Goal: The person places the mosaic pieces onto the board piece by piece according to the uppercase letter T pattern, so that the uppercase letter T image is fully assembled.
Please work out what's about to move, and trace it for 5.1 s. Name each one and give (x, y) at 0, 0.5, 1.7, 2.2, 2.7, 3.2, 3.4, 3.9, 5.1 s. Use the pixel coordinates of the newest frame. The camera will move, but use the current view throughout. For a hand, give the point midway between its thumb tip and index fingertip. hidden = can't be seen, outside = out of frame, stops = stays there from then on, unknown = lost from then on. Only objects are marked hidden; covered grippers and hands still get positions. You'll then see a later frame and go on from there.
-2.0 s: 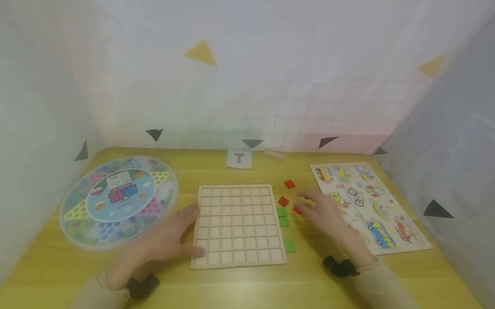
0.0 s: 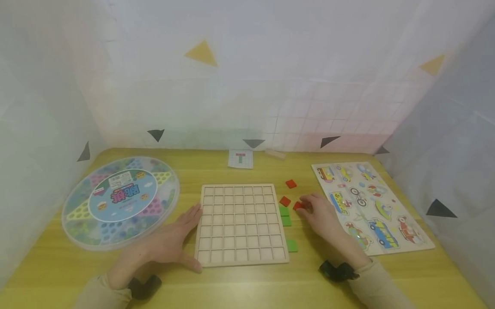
red square mosaic tile: (298, 206) (291, 200) (240, 192) (230, 190) (227, 196) stops
right hand: (304, 204) (296, 198) (246, 188) (237, 187) (232, 192) stops

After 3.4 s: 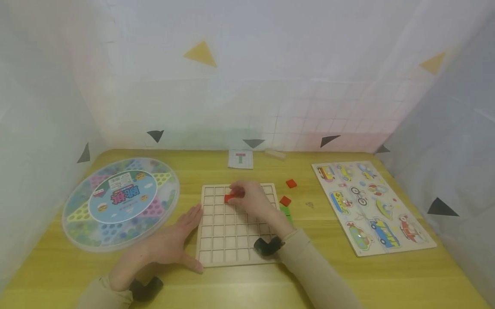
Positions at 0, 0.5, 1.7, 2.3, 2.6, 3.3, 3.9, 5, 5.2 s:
right hand: (233, 195) (234, 196) (234, 196) (234, 196) (238, 193) (276, 189) (290, 191) (289, 197) (289, 197)

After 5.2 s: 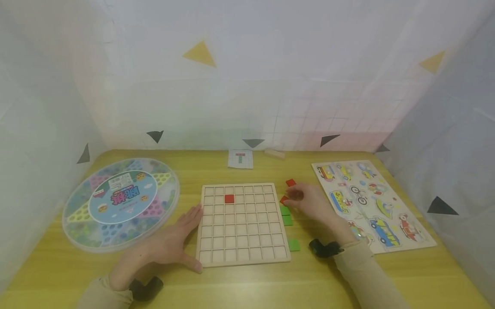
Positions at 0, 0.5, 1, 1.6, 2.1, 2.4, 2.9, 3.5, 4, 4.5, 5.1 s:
red square mosaic tile: (285, 200) (286, 199) (287, 198) (287, 198) (286, 198) (286, 197) (286, 195) (285, 190) (283, 186) (269, 185) (252, 184)
right hand: (289, 197) (291, 198) (293, 198) (293, 200) (292, 200) (292, 198) (292, 195) (293, 192) (290, 189) (276, 188) (257, 186)

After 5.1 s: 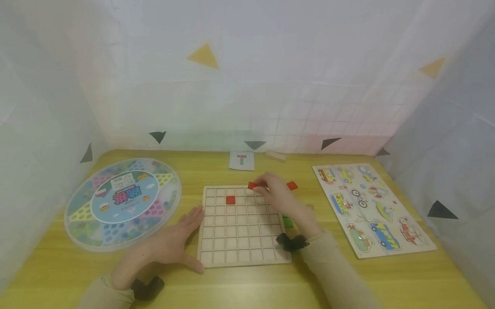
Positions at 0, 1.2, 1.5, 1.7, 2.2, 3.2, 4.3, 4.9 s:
red square mosaic tile: (253, 185) (241, 193) (241, 196) (241, 197) stops
right hand: (258, 188) (246, 196) stops

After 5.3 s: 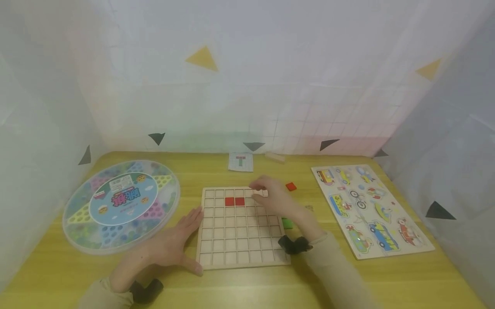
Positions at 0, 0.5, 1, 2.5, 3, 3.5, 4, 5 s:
right hand: (256, 192) (278, 189) (290, 185) (296, 188) stops

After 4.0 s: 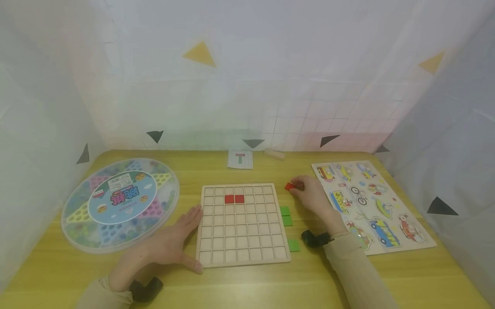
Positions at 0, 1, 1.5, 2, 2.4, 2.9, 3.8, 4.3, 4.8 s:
red square mosaic tile: (289, 186) (289, 187) (288, 183) (285, 182) (279, 183) (272, 186) (255, 183) (253, 187) (248, 190)
right hand: (296, 186) (297, 186) (295, 183) (292, 181) (285, 183) (279, 187) (262, 184) (259, 187) (254, 191)

